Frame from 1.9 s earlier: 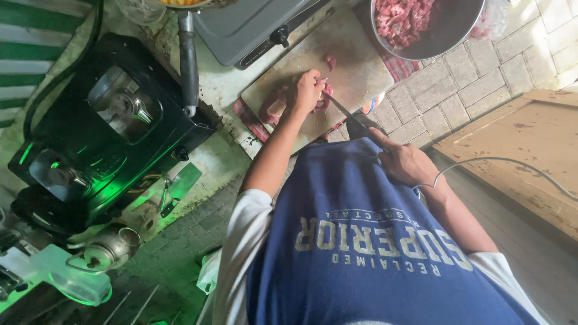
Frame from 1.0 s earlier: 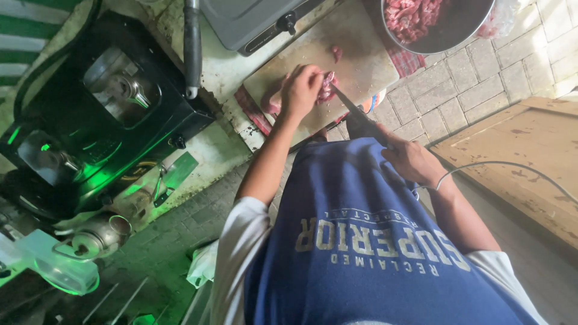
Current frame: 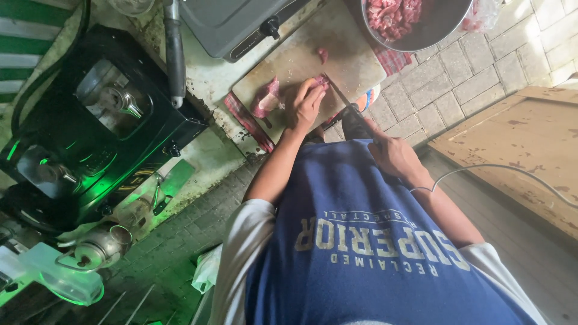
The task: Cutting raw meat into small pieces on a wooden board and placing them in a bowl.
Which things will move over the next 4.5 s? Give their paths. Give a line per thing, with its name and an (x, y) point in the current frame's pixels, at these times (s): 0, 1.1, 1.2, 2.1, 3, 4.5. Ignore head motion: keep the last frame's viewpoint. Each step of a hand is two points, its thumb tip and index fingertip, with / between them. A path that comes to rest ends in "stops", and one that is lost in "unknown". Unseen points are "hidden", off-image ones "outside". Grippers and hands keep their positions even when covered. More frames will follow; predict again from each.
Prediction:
kitchen knife: (349, 105) (345, 104) (344, 104) (318, 73) (331, 102) (313, 77)
right hand: (373, 147)/(366, 118) (366, 145)/(360, 116) (364, 144)/(357, 115) (345, 114)/(330, 85) (356, 140)/(345, 112) (339, 114)/(326, 88)

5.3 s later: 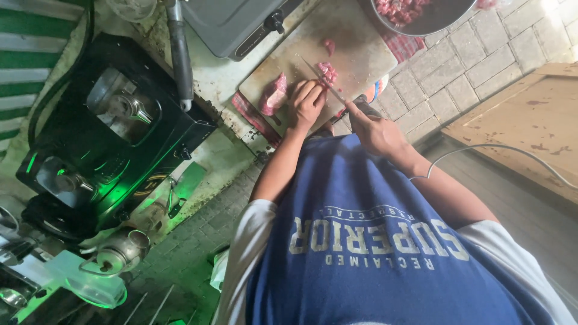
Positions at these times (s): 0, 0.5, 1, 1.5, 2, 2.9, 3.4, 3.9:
kitchen knife: (332, 90) (337, 95) (319, 71) (326, 91) (330, 100) (318, 72) (330, 96) (334, 94)
raw meat portion for dicing: (325, 73) (326, 73) (326, 70) (321, 94) (322, 89) (317, 90) (318, 94) (315, 98)
left hand: (327, 88)/(325, 87) (325, 88)/(324, 82) (324, 87)/(325, 82) (324, 98)/(321, 99) (325, 98)/(318, 93) (320, 96)/(315, 93) (315, 97)/(310, 94) (331, 106)/(311, 90)
right hand: (355, 124)/(346, 101) (364, 133)/(351, 105) (349, 110)/(334, 83) (355, 125)/(340, 101) (363, 131)/(346, 109) (343, 112)/(329, 78) (361, 131)/(347, 103) (365, 132)/(354, 104)

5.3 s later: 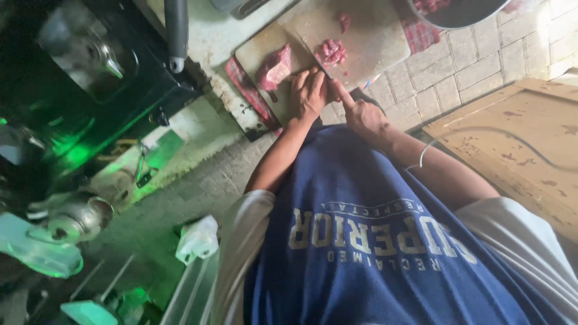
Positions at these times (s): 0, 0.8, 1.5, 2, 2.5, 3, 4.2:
kitchen knife: (324, 70) (351, 75) (343, 86) (337, 77) (328, 50) (334, 87) (337, 88)
raw meat portion for dicing: (327, 63) (331, 59) (332, 56) (334, 54) (335, 51) (326, 57) (326, 61)
left hand: (324, 79)/(325, 73) (337, 80)/(329, 62) (326, 72)/(323, 67) (325, 66)/(325, 59) (328, 74)/(327, 67) (320, 77)/(319, 75) (315, 82)/(315, 76)
right hand: (352, 111)/(337, 82) (366, 118)/(362, 86) (365, 121)/(353, 92) (362, 116)/(345, 88) (354, 98)/(347, 64) (361, 129)/(349, 99) (362, 127)/(349, 97)

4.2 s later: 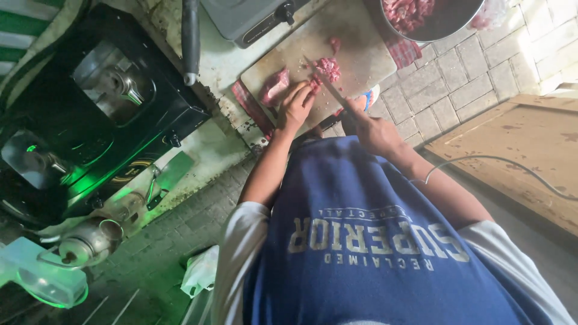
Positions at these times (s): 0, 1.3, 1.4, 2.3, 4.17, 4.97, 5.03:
kitchen knife: (334, 92) (323, 76) (341, 70) (374, 33) hidden hidden hidden
small strip of raw meat: (335, 45) (335, 45) (335, 45) hidden (350, 74) stops
left hand: (315, 92)/(314, 86) (313, 79)/(313, 75) (313, 75)/(311, 68) (339, 36)/(345, 24) (353, 78)/(351, 71) (357, 77)/(356, 70) (356, 78)/(355, 70)
right hand: (361, 128)/(346, 100) (347, 111)/(336, 83) (358, 110)/(355, 81) (383, 86)/(378, 64) outside outside outside

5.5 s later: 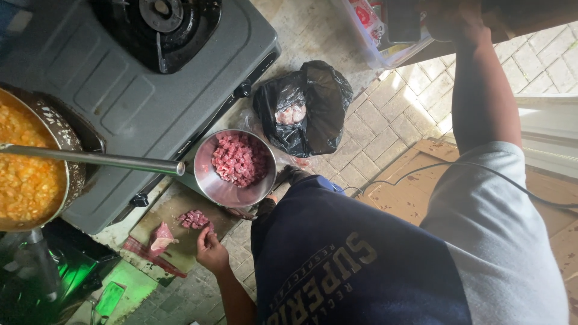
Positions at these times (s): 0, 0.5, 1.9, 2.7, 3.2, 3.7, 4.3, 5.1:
kitchen knife: hidden hidden (186, 262) (202, 246) (195, 240) (193, 237) (180, 243) (186, 224)
small strip of raw meat: (210, 228) hidden (155, 252) (193, 230) (184, 239) (182, 235) (186, 244) (188, 233)
left hand: (210, 234)/(207, 229) (200, 235)/(196, 232) (158, 262)/(157, 258) (187, 237)/(185, 233) (186, 239)/(189, 241) (184, 234)/(176, 231) (186, 243)/(185, 244) (189, 236)/(192, 236)
right hand: (442, 14)/(422, 14) (454, 7)/outside (214, 283)/(205, 266) (228, 268)/(215, 255) (227, 261)/(209, 251) (229, 258)/(210, 248) (213, 264)/(195, 253) (221, 242)/(203, 233)

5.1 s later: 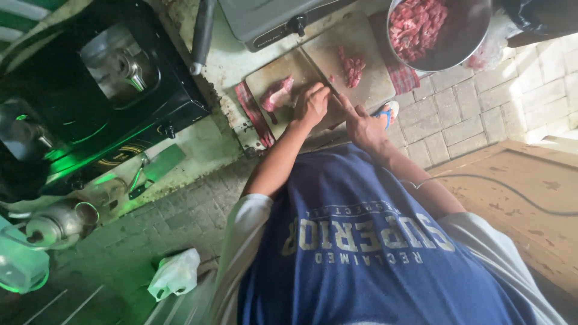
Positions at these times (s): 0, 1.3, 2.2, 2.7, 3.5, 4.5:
kitchen knife: (325, 79) (331, 93) (326, 88) (318, 85) (325, 92) (320, 93)
small strip of raw meat: (328, 88) (320, 91) (324, 97) (324, 97) (322, 94) (319, 101)
left hand: (327, 93)/(329, 94) (322, 90)/(321, 91) (321, 98)/(320, 100) (320, 103)/(320, 104) (319, 97)/(319, 97) (316, 101)/(317, 102)
right hand: (351, 117)/(342, 96) (358, 131)/(349, 109) (352, 126)/(344, 105) (344, 122)/(334, 102) (355, 127)/(343, 106) (346, 131)/(336, 109)

